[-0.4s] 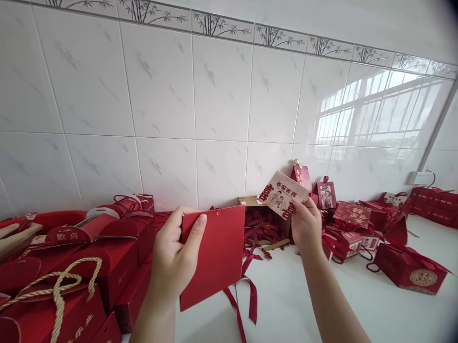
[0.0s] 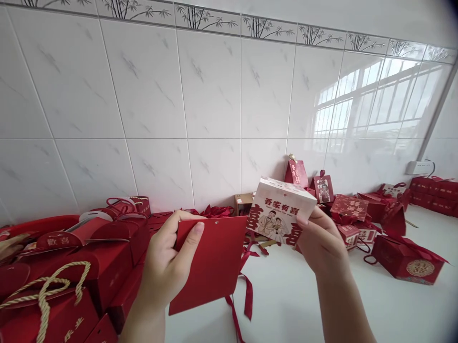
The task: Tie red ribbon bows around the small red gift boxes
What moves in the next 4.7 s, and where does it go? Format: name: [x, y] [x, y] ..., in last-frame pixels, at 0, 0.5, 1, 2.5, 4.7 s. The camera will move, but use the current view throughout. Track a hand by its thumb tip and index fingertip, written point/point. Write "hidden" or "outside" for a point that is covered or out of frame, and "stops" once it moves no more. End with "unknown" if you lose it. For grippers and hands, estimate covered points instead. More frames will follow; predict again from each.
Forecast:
red triangular gift box: [209, 262] [217, 290] [242, 299] [242, 311] [200, 292]
white card with wedding couple print: [279, 213] [240, 249] [247, 259] [240, 268] [187, 293]
left hand: [205, 222]/[202, 229] [205, 227]/[210, 235] [236, 230]/[211, 234] [231, 235]/[223, 233] [199, 270]/[203, 261]
right hand: [301, 218]/[290, 203] [256, 240]/[244, 238] [259, 233]/[259, 214] [252, 245]/[252, 238] [264, 254]/[259, 249]

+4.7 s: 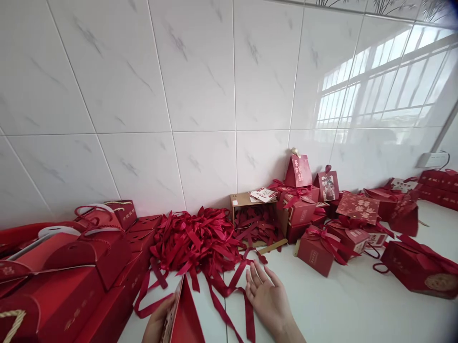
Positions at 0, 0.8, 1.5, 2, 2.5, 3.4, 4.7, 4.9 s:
red triangular gift box: [186, 319] [199, 310] [197, 336] outside outside outside outside outside
white card with wedding couple print: [170, 322] [185, 309] [183, 318] [183, 313] outside outside [185, 339] [182, 333]
short dark red ribbon loop: hidden hidden [271, 222] [272, 240] outside outside outside outside
left hand: [185, 292]/[191, 277] [200, 296]/[204, 281] [194, 294]/[200, 285] [188, 288]/[184, 283] outside outside/[238, 306] [189, 317]/[172, 297] [192, 327]/[175, 309]
right hand: [262, 266]/[256, 260] [261, 220]/[266, 212] [271, 220]/[274, 221] [273, 239]/[277, 232] outside [252, 336]/outside [206, 337]/[197, 339] [206, 337]/outside

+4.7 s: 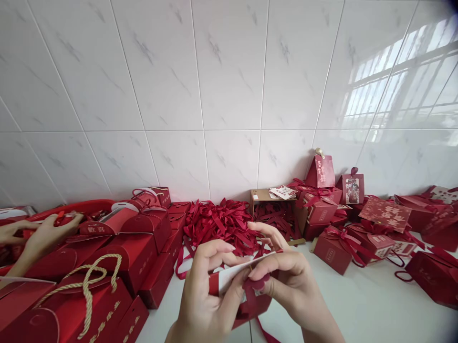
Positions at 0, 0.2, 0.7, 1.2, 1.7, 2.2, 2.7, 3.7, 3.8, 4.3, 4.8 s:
red triangular gift box: [247, 295] [241, 291] [243, 277] [249, 274] [261, 270] [256, 270] [254, 268] [261, 256] [262, 254] [260, 256] [252, 281]
white card with wedding couple print: [242, 279] [240, 275] [248, 265] [253, 272] [261, 263] [253, 265] [254, 272] [261, 261] [262, 259] [259, 259] [256, 278]
short dark red ribbon loop: [255, 289] [253, 289] [257, 288] [256, 296] [241, 266] [205, 258] [233, 290] [249, 315] [248, 317] [246, 311] [243, 303]
left hand: [243, 268]/[232, 253] [243, 275]/[237, 259] [242, 280]/[241, 265] [240, 293]/[239, 277] [241, 260]/[231, 247] [206, 258]/[197, 238] [235, 279]/[249, 272] [249, 303]/[257, 301] [248, 301]/[258, 304] [244, 293]/[246, 272] [247, 293]/[240, 272]
right hand: [253, 283]/[250, 280] [254, 281]/[252, 283] [258, 279]/[252, 285] [260, 284]/[263, 245] [265, 255]/[280, 259] [257, 276]/[276, 277] [258, 292]/[272, 296] [269, 290]/[283, 301] [271, 290]/[284, 305] [267, 286]/[284, 300] [256, 282]/[275, 283]

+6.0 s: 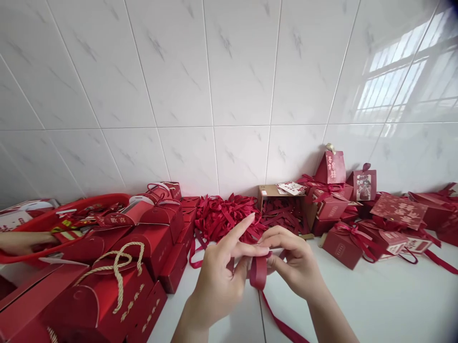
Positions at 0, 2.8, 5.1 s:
red triangular gift box: [259, 260] [447, 240] [447, 240]
red gift box with gold rope handles: [111, 284] [111, 284] outside

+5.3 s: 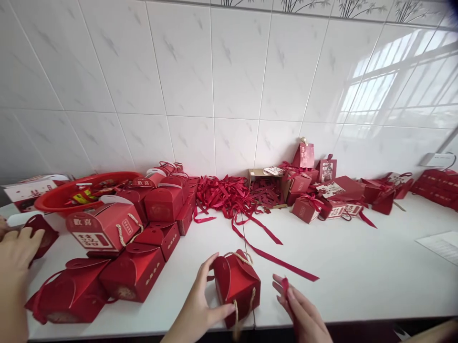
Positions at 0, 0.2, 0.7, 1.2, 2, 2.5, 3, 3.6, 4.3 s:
long red satin ribbon: [286, 289] [278, 314] [284, 331] [283, 335] [281, 333] [278, 325] [268, 309] [286, 283] [244, 278]
red gift box with gold rope handles: [236, 284] [239, 284] [245, 292] [249, 290] [254, 288] [254, 285] [252, 280] [247, 284] [249, 285]
left hand: [231, 302]/[219, 255] [237, 312]/[219, 254] [246, 329]/[222, 256] [241, 306]/[229, 256] [252, 277]/[261, 271] [251, 272]/[255, 275] [246, 257]/[252, 258] [225, 264]/[226, 264] [228, 273]/[224, 265]
right hand: [290, 291]/[282, 289] [278, 290]/[266, 280] [284, 299]/[275, 299] [283, 289]/[278, 306] [266, 276]/[275, 297] [262, 278]/[271, 300] [257, 272]/[253, 255] [303, 267]/[299, 280] [243, 270]/[244, 286]

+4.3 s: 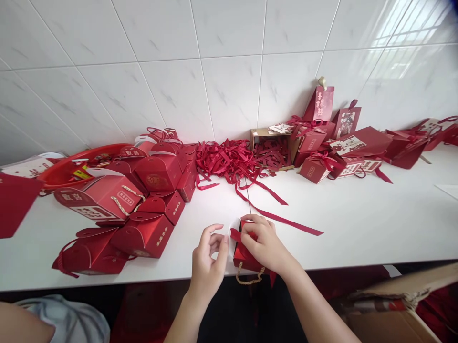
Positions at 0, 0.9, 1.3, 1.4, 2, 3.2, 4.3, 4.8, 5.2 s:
long red satin ribbon: [245, 240] [246, 237] [243, 234] [223, 236] [254, 241] [254, 236] [253, 237] [253, 233] [254, 233]
left hand: [227, 238]/[224, 230] [231, 233]/[233, 241] [226, 236]/[224, 245] [206, 241]/[204, 246] [245, 231]/[238, 229] [224, 249]/[219, 234] [206, 243]/[205, 238] [174, 217]/[173, 222] [210, 188]/[206, 184]
right hand: [243, 234]/[245, 248] [236, 232]/[248, 243] [253, 222]/[258, 233] [273, 223]/[273, 229] [269, 238]/[275, 246] [278, 260]/[271, 246] [306, 237]/[306, 240] [318, 224]/[318, 224] [316, 191]/[312, 191]

